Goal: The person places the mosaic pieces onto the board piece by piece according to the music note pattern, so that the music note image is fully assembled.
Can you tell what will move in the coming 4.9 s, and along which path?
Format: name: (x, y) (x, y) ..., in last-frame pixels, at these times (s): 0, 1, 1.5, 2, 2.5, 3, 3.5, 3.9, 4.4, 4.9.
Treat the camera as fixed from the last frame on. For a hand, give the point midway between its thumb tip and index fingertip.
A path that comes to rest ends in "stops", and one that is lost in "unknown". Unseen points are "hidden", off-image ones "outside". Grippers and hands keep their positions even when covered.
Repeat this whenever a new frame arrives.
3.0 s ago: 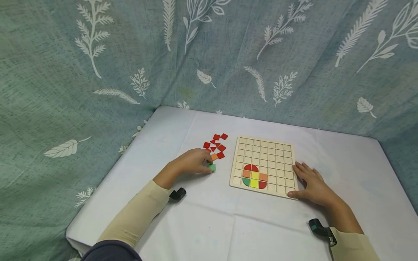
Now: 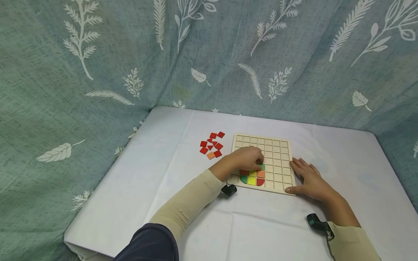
orange square tile: (210, 155) (210, 155) (210, 155) (210, 155) (212, 156) (211, 158) (223, 154) (243, 154) (257, 156) (261, 159)
left hand: (254, 167) (233, 156) (212, 153) (203, 154) (202, 157) (200, 158) (214, 156) (233, 156) (247, 158) (250, 159)

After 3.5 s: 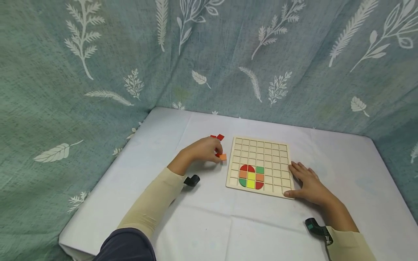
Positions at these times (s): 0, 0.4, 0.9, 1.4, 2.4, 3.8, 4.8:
orange square tile: (223, 157) (242, 157) (256, 159) (260, 162) stops
left hand: (213, 158) (232, 158) (247, 161) (249, 162) (253, 160) (218, 153) (208, 154)

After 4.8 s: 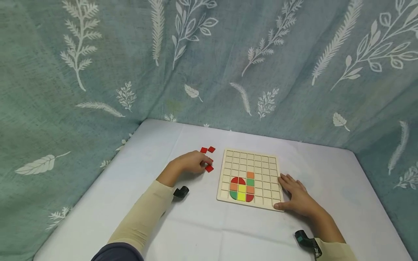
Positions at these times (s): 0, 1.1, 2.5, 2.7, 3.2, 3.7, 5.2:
red square tile: (209, 168) (219, 165) (250, 168) stops
left hand: (200, 166) (210, 166) (240, 167) (239, 166) (242, 167) (242, 169) (205, 158)

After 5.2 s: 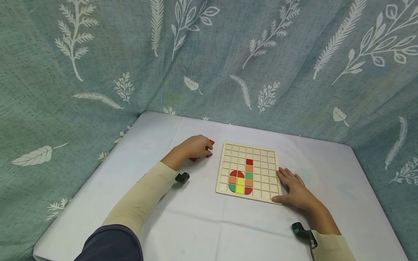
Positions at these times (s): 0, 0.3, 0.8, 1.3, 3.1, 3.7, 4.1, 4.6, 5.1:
red square tile: (193, 159) (193, 159) (193, 158) (200, 158) (256, 158) (259, 163) stops
left hand: (204, 152) (194, 155) (186, 158) (192, 160) (246, 160) (250, 163) (247, 163) (246, 163) (239, 155)

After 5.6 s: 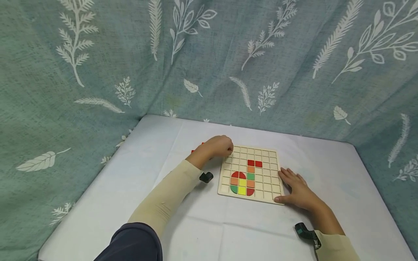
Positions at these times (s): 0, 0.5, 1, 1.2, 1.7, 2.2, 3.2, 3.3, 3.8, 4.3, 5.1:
red triangle tile: (201, 157) (201, 157) (202, 156) (202, 156) (202, 156) (207, 154) (242, 154) (244, 155) (253, 159) (267, 162) hidden
left hand: (221, 153) (211, 151) (196, 157) (193, 157) (193, 158) (199, 157) (231, 155) (234, 156) (244, 160) (256, 164) (260, 166)

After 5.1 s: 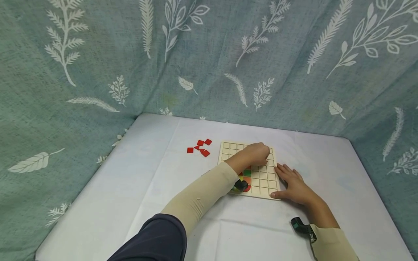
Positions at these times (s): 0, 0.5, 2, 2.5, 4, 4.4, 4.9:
red triangle tile: hidden hidden (261, 161) (262, 161) (265, 162) (266, 160) (271, 162)
left hand: (256, 162) (254, 162) (250, 154) (252, 161) (256, 163) (258, 159) (262, 160)

